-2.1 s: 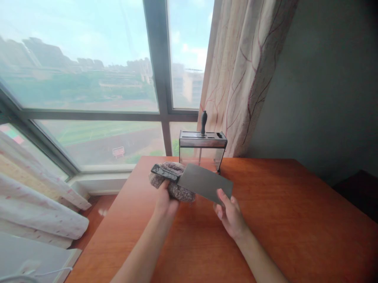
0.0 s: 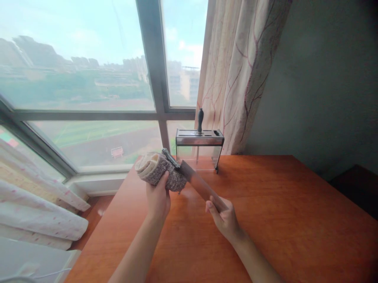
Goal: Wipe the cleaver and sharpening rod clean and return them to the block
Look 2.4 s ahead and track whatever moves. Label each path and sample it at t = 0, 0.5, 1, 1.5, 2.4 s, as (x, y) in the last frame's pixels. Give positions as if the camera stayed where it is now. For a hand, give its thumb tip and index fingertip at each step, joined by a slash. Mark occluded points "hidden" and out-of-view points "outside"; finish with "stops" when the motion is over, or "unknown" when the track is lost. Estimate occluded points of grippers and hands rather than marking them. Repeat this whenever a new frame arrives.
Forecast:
steel cleaver with dark handle: (196, 182) (199, 177) (202, 182) (200, 182) (205, 181)
gray-brown fluffy cloth: (159, 171) (169, 169) (177, 171) (142, 168) (185, 185)
left hand: (169, 172)/(160, 164) (174, 175)/(165, 162) (180, 181)/(176, 166) (147, 167)/(140, 158) (185, 180)/(189, 180)
right hand: (209, 203)/(209, 214) (210, 207)/(207, 213) (211, 206)/(209, 217) (219, 199)/(214, 215) (211, 197)/(207, 210)

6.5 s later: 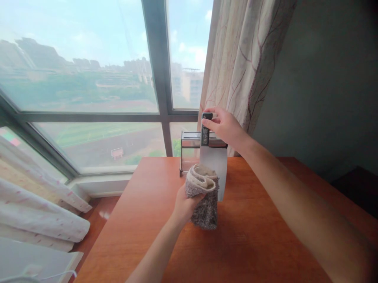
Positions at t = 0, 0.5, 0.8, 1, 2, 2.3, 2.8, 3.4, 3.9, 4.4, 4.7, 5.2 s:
steel cleaver with dark handle: (214, 160) (212, 155) (215, 146) (212, 140) (196, 105) (193, 111) (194, 132) (192, 151) stops
sharpening rod with black handle: (204, 129) (204, 129) (204, 129) (204, 129) (204, 129) (204, 129) (204, 129) (204, 129) (204, 129) (204, 129) (198, 135) (198, 118)
left hand: (209, 192)/(205, 178) (206, 189)/(201, 174) (207, 190)/(205, 176) (208, 192)/(206, 179) (204, 192)/(202, 185) (204, 191)/(201, 185) (204, 191)/(201, 185) (203, 190)/(200, 184) (202, 188)/(199, 183) (200, 188)/(198, 183) stops
right hand: (202, 122)/(203, 114) (201, 121)/(203, 109) (205, 107)/(208, 96) unknown

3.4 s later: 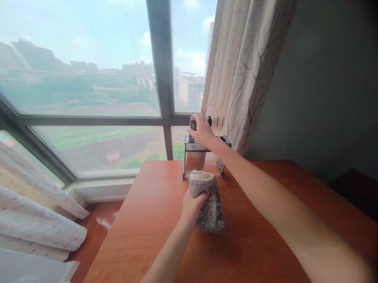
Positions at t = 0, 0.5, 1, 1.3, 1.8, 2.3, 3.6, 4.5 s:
gray-brown fluffy cloth: (207, 201) (207, 200) (206, 201) (205, 200) (205, 201) (204, 201) (177, 182) (191, 186)
sharpening rod with black handle: (209, 123) (209, 123) (209, 123) (207, 140) (211, 125) (214, 112) (214, 183) (202, 193)
left hand: (209, 192)/(206, 187) (208, 191)/(204, 186) (206, 190)/(204, 186) (205, 191)/(204, 186) (204, 190)/(203, 187) (203, 190)/(204, 187) (167, 179)/(171, 176) (189, 182)/(195, 181)
right hand: (190, 130)/(190, 119) (208, 137)/(207, 125) (211, 130)/(213, 125) (205, 124)/(208, 117) (214, 101)/(215, 96) (217, 82)/(219, 77) (248, 184)/(245, 181) (221, 211)/(214, 213)

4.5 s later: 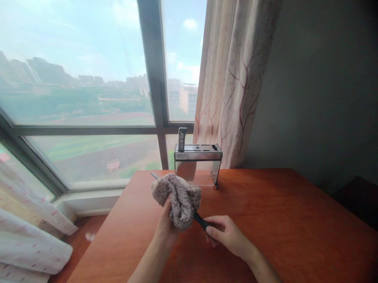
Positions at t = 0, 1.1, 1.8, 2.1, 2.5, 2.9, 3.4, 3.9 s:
gray-brown fluffy cloth: (177, 200) (153, 194) (178, 201) (178, 201) (177, 201) (155, 195) (183, 204) (163, 196)
left hand: (175, 195)/(182, 194) (151, 191)/(153, 184) (176, 196)/(179, 193) (178, 196)/(181, 194) (175, 195)/(178, 192) (152, 190)/(154, 183) (184, 200)/(186, 198) (161, 192)/(163, 187)
right hand: (206, 229)/(201, 231) (208, 228)/(204, 227) (205, 224)/(201, 226) (204, 223)/(201, 227) (204, 226)/(199, 226) (206, 229)/(201, 229) (202, 225)/(199, 232) (211, 216)/(206, 220)

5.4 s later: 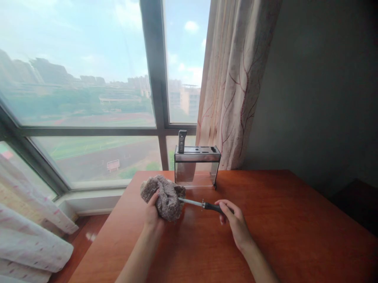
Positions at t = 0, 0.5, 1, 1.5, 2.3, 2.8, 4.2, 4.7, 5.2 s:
gray-brown fluffy cloth: (164, 197) (163, 196) (163, 196) (163, 196) (156, 193) (167, 196) (183, 202) (155, 191) (175, 198)
sharpening rod with black handle: (193, 203) (193, 202) (193, 202) (192, 202) (188, 200) (187, 202) (188, 203) (192, 202) (182, 202)
left hand: (160, 192)/(162, 187) (160, 191)/(162, 187) (160, 191)/(162, 187) (160, 191)/(162, 186) (152, 191)/(154, 183) (162, 193)/(165, 187) (184, 199)/(182, 192) (155, 189)/(155, 184) (174, 193)/(177, 189)
right hand: (222, 203)/(217, 205) (222, 203)/(217, 206) (222, 203)/(217, 205) (221, 204)/(217, 205) (218, 206)/(214, 203) (212, 213)/(210, 208) (210, 212)/(205, 213) (222, 206)/(215, 208) (211, 212)/(205, 214)

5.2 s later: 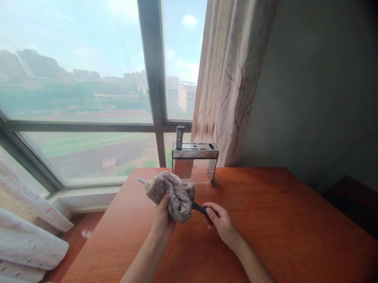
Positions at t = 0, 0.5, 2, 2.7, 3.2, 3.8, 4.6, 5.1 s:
gray-brown fluffy cloth: (172, 195) (171, 195) (198, 198) (228, 198) (219, 202) (233, 198) stops
sharpening rod with black handle: (179, 199) (180, 198) (200, 202) (228, 198) (221, 198) (230, 204) (228, 202) (229, 198)
left hand: (171, 190)/(174, 186) (172, 190)/(166, 183) (201, 207)/(197, 193) (210, 218)/(208, 226) (212, 227)/(212, 223) (213, 230)/(210, 237) (212, 221)/(209, 235) (208, 214)/(208, 226)

